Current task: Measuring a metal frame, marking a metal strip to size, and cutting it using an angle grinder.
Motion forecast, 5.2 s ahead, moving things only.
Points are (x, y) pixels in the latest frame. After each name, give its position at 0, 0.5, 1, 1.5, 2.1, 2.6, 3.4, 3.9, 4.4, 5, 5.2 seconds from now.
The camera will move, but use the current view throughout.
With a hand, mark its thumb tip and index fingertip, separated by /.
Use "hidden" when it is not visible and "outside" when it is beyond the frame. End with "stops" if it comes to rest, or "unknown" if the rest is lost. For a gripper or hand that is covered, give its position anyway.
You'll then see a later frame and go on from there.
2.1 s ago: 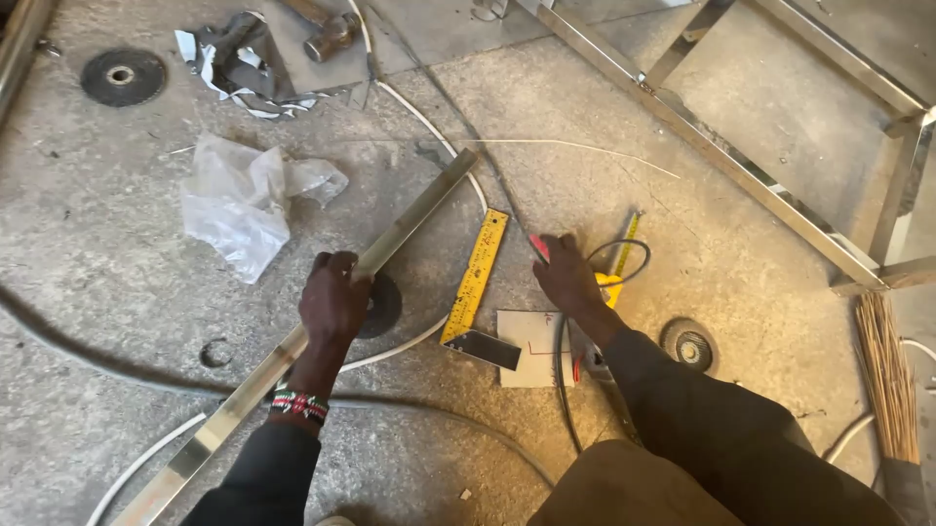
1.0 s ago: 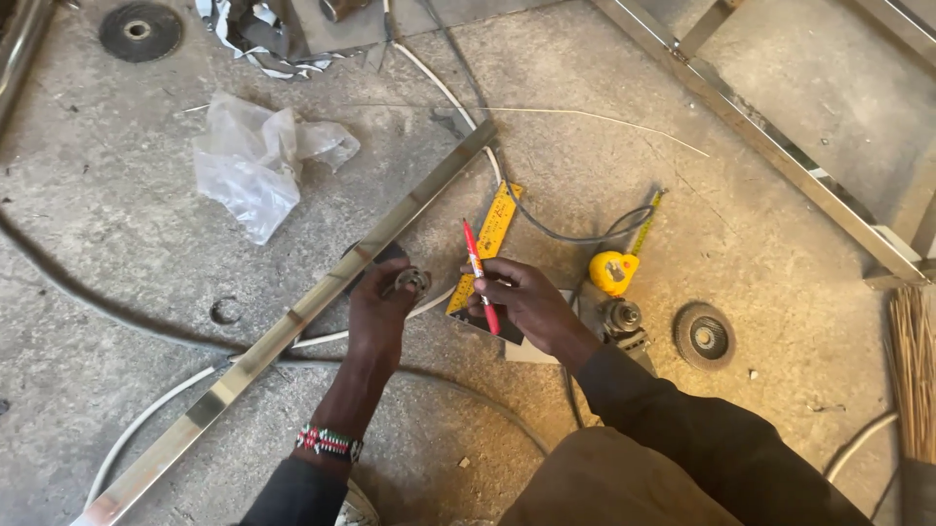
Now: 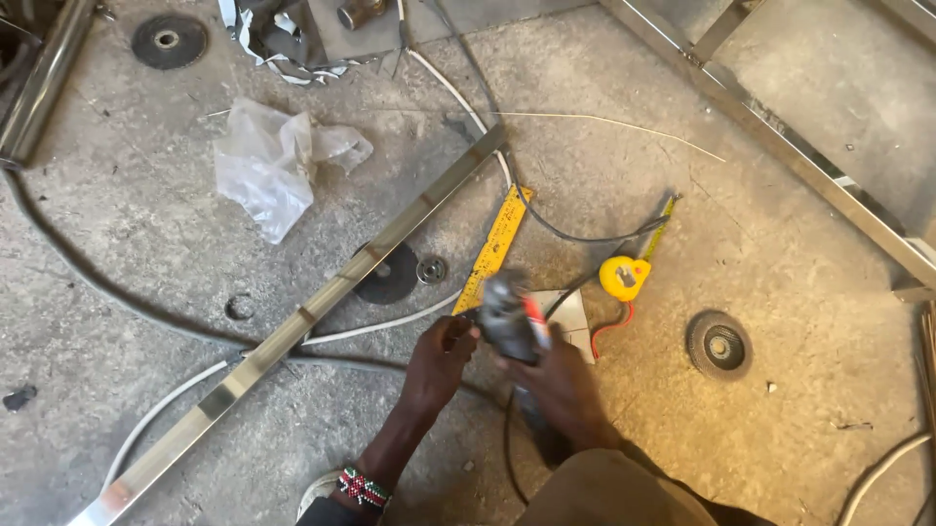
red and white marker pen: (540, 327) (449, 295) (478, 282) (476, 266) (473, 261) (505, 222) (428, 215) (499, 225) (500, 224) (469, 226) (416, 238)
dark angle grinder: (529, 365) (460, 314) (465, 314) stops
black cutting disc: (385, 272) (385, 272) (382, 273) (378, 285) (391, 231) (433, 242) stops
small round metal flange nut: (431, 269) hidden hidden hidden hidden hidden hidden hidden hidden (386, 286) (413, 279)
left hand: (477, 331)/(475, 327) (367, 321)/(375, 289) (397, 313)/(382, 289) (415, 311)/(372, 299) (380, 247)/(398, 236) (391, 254)/(370, 237) (377, 276)/(380, 255) (424, 252)/(429, 220) (426, 279)/(422, 241) (397, 294)/(374, 283) (415, 281)/(411, 275)
right hand: (495, 361)/(543, 324) (432, 325)/(465, 307) (462, 294)/(484, 285) (451, 281)/(470, 292) (458, 247)/(439, 268) (470, 247)/(491, 240) (424, 241)/(410, 231) (492, 244)/(480, 234) (493, 240)/(480, 231) (472, 253)/(453, 234) (427, 264)/(435, 250)

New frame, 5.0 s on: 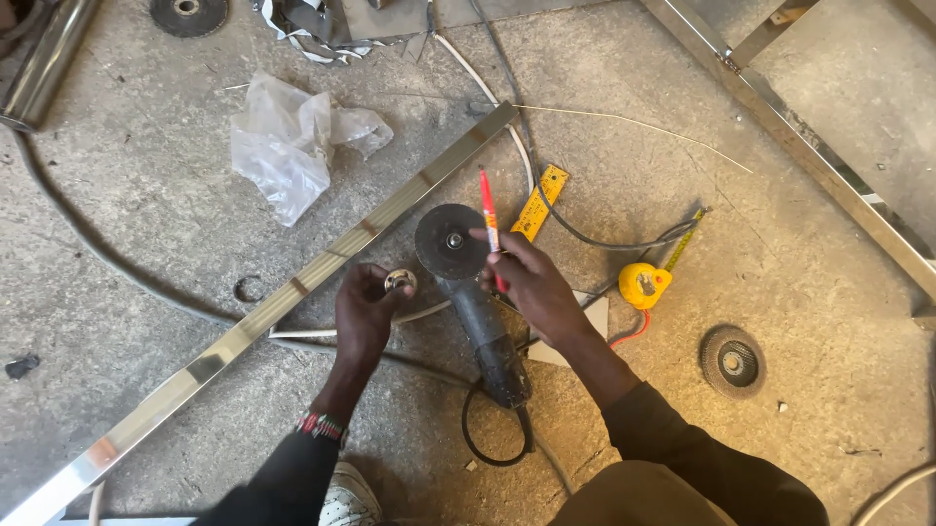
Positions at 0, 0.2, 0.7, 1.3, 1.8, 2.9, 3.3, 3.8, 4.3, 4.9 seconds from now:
red and white marker pen: (493, 231) (438, 240) (408, 267) (384, 271) (395, 272) (400, 270) (414, 260) (420, 251) stops
small round metal flange nut: (399, 283) (431, 281) (451, 279) (456, 236) (456, 240) (454, 240) (456, 239) (469, 237) (465, 237) hidden
left hand: (411, 293)/(388, 280) (435, 285)/(431, 278) (445, 283)/(445, 282) (436, 279)/(433, 286) (451, 291)/(428, 285) (460, 292)/(436, 287) (470, 284)/(438, 274) (472, 273)/(441, 261) (465, 274)/(446, 260) (466, 276)/(448, 277)
right hand: (495, 259)/(475, 237) (449, 268)/(457, 253) (450, 296)/(428, 263) (463, 232)/(445, 217) (470, 239)/(458, 231) (482, 250)/(466, 225) (459, 328)/(487, 300) (490, 247)/(500, 210) (433, 267)/(432, 196) (418, 244)/(425, 211)

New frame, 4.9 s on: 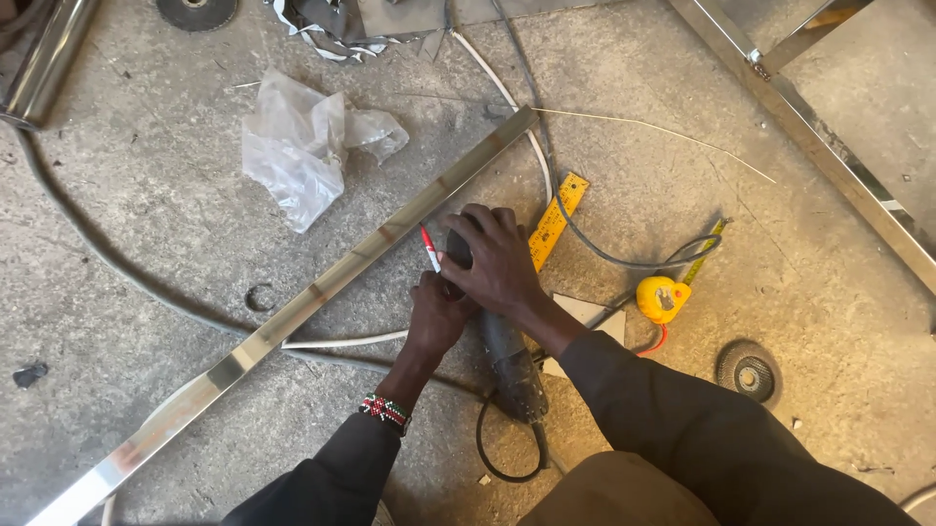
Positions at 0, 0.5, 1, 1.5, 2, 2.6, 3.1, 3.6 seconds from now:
red and white marker pen: (433, 259) (430, 254) (434, 262) (418, 309) (473, 319) (481, 352) (495, 363) (526, 340)
dark angle grinder: (505, 336) (502, 341) (510, 336) (534, 349) (736, 428) (729, 424) stops
black cutting disc: (475, 248) (468, 248) (476, 250) (504, 263) (762, 358) (749, 354) stops
small round metal flange nut: hidden hidden (477, 251) (502, 258) (766, 357) (753, 353) stops
yellow tape measure: (661, 298) (661, 298) (661, 298) (661, 298) (661, 298) (656, 294) (632, 302) (547, 376)
left hand: (484, 288)/(464, 287) (490, 303)/(463, 284) (489, 311)/(462, 298) (440, 317)/(448, 311) (479, 331)/(460, 298) (501, 373)/(511, 367) (515, 370)/(531, 372) (545, 333)/(572, 361)
right hand: (437, 257)/(445, 222) (437, 256)/(445, 217) (442, 262)/(473, 190) (519, 380)/(551, 320) (712, 459)/(753, 428) (649, 306)/(651, 279) (606, 322)/(662, 278) (524, 431)/(558, 337)

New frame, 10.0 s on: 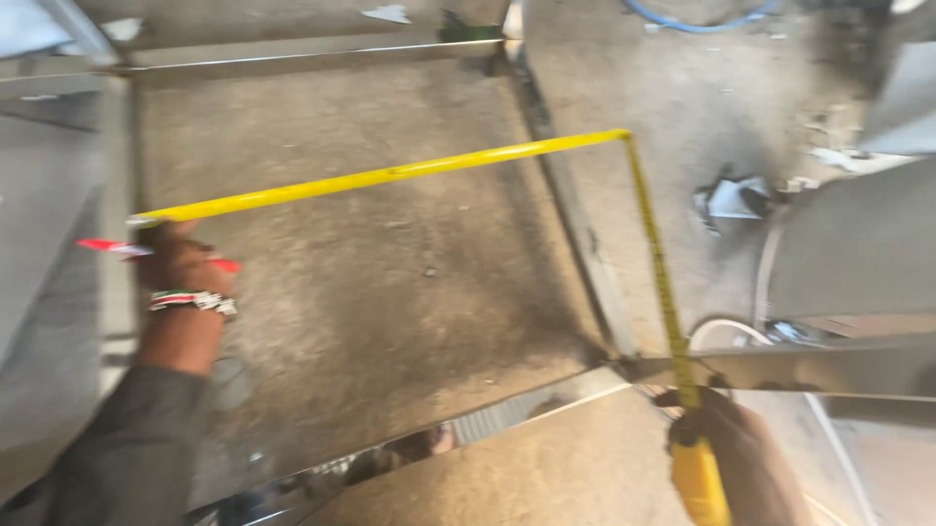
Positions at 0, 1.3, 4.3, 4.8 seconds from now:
red and white marker pen: (154, 254) (147, 249) (142, 309) (124, 297)
left hand: (187, 222)/(187, 226) (167, 217)/(173, 224) (172, 282)/(183, 279) (130, 271)/(143, 284)

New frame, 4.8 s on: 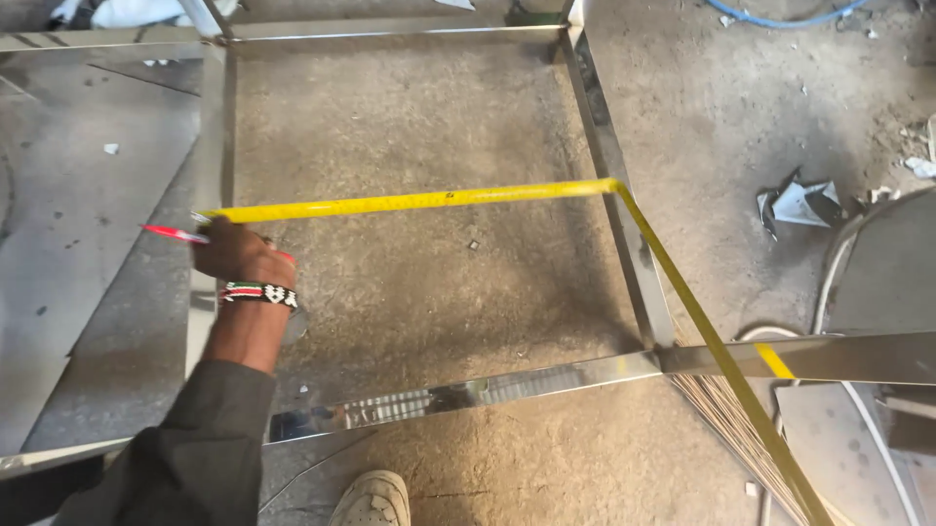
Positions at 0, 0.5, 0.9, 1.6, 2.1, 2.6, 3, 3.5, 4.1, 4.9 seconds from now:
red and white marker pen: (212, 243) (237, 418) hidden outside hidden hidden outside outside outside outside
left hand: (220, 220)/(228, 233) (297, 356)/(302, 365) unknown

